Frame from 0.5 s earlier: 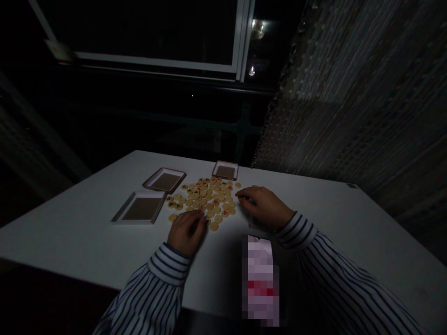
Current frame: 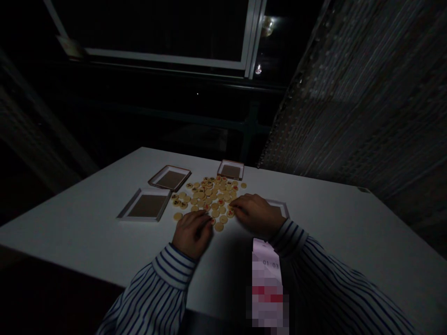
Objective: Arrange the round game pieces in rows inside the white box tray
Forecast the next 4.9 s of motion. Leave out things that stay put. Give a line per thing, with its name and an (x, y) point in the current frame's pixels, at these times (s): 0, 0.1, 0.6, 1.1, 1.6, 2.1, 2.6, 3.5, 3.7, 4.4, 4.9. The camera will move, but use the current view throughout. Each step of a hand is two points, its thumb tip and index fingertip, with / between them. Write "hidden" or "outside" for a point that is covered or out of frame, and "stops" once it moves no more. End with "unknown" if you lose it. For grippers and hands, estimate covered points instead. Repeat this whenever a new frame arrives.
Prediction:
round wooden game piece with dark character: hidden hidden hidden hidden hidden (216, 221) (216, 224) (216, 224) (217, 223) (239, 221) (255, 216)
left hand: (210, 225)/(211, 218) (209, 226)/(211, 218) (209, 228)/(212, 220) (210, 228)/(213, 220) (210, 228)/(214, 220) (214, 231)/(214, 218) (215, 232)/(215, 219) (216, 231)/(216, 220) (218, 230)/(217, 219) (238, 226)/(239, 215) (255, 221)/(255, 212)
right hand: (235, 209)/(231, 208) (232, 212)/(229, 212) (221, 232)/(218, 221) (221, 232)/(218, 224) (220, 227)/(216, 219) (220, 221)/(216, 223) (220, 221)/(217, 224) (223, 213)/(220, 221) (226, 211)/(224, 218) (254, 208)/(248, 212) (266, 210)/(262, 213)

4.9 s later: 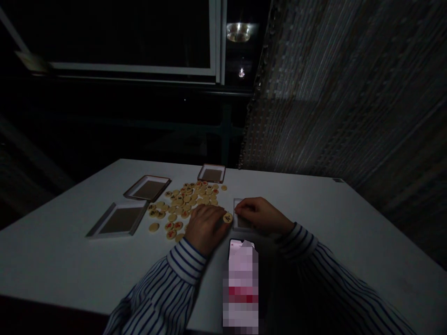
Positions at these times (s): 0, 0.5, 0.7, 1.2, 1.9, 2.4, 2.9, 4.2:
round wooden game piece with dark character: (228, 218) (235, 212) (237, 212) (238, 211) (238, 210) (237, 210) (245, 210) hidden
left hand: (227, 223)/(228, 213) (234, 215)/(237, 209) (236, 215)/(238, 210) (237, 217)/(238, 206) (235, 209)/(236, 207) (235, 208)/(237, 207) (233, 214)/(236, 209) (233, 220)/(239, 216)
right hand: (238, 211)/(235, 215) (243, 209)/(239, 210) (242, 209)/(239, 209) (242, 208)/(240, 209) (241, 210)/(238, 206) (238, 213)/(235, 208) (246, 213)/(244, 210) (248, 224)/(249, 225)

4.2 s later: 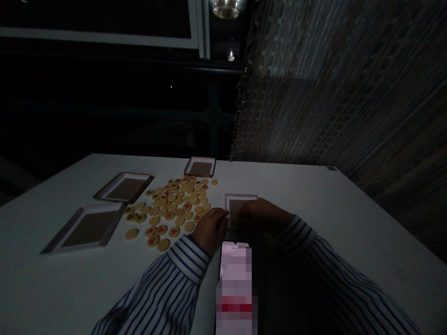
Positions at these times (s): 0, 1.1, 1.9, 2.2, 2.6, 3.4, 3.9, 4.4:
left hand: (225, 219)/(231, 214) (226, 219)/(231, 214) (223, 216)/(228, 211) (218, 212)/(220, 207) (202, 214)/(203, 208) (159, 238)/(160, 226) (165, 249)/(165, 236) (165, 249)/(169, 241)
right hand: (242, 222)/(243, 223) (243, 223)/(240, 225) (246, 202)/(240, 202) (246, 200)/(239, 198) (244, 202)/(236, 198) (212, 211)/(208, 210) (184, 222)/(187, 223) (181, 230)/(178, 229)

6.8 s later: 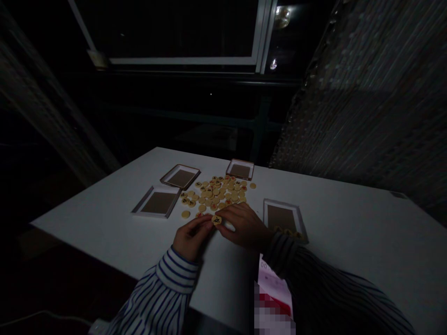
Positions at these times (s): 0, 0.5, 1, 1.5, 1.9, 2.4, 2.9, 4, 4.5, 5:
round wooden game piece with dark character: (217, 221) (220, 218) (235, 213) (255, 208) (264, 204) (267, 204) (269, 208) stops
left hand: (214, 224)/(212, 217) (218, 220)/(216, 215) (234, 215)/(231, 209) (255, 209)/(252, 204) (263, 205)/(260, 200) (266, 203)/(265, 199) (268, 207)/(266, 203) stops
right hand: (219, 226)/(216, 217) (223, 226)/(219, 213) (249, 211)/(244, 202) (270, 205)/(263, 200) (277, 203)/(269, 199) (281, 202)/(273, 200) (275, 206)/(269, 204) stops

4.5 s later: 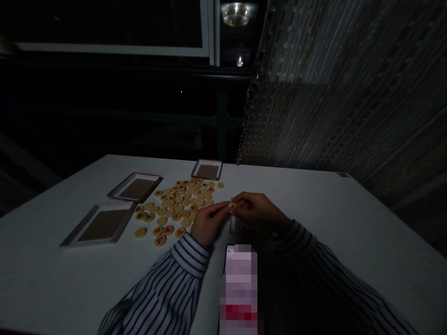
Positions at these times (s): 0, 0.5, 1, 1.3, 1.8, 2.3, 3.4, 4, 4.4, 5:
round wooden game piece with dark character: (232, 206) (232, 207) (231, 206) (235, 207) (238, 219) (235, 225) hidden hidden hidden hidden
left hand: (231, 209)/(232, 203) (230, 207)/(231, 203) (229, 207)/(230, 203) (229, 208)/(230, 204) (227, 215)/(231, 211) (229, 220)/(233, 214) stops
right hand: (234, 209)/(232, 205) (236, 208)/(231, 203) (233, 212)/(229, 205) (235, 212)/(232, 205) (240, 222)/(242, 220) (238, 224)/(241, 223) (239, 226)/(237, 225) (239, 227)/(236, 226) (242, 225)/(242, 223) (244, 226)/(243, 225)

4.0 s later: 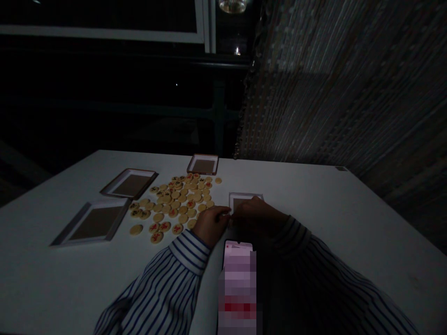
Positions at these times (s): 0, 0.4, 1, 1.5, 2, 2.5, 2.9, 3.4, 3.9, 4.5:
left hand: (227, 216)/(231, 210) (228, 216)/(231, 210) (228, 216)/(231, 210) (228, 215)/(230, 210) (228, 215)/(231, 211) (228, 216)/(230, 210) (228, 215)/(231, 210) (226, 212)/(228, 208) (204, 199)/(204, 195) (169, 217)/(171, 209)
right hand: (237, 222)/(234, 221) (241, 220)/(241, 218) (242, 221)/(242, 220) (252, 220)/(252, 222) (260, 217)/(257, 221) (264, 221)/(261, 223) (257, 220)/(254, 222) (255, 209)/(251, 212) (254, 193)/(245, 188) (255, 195)/(246, 189)

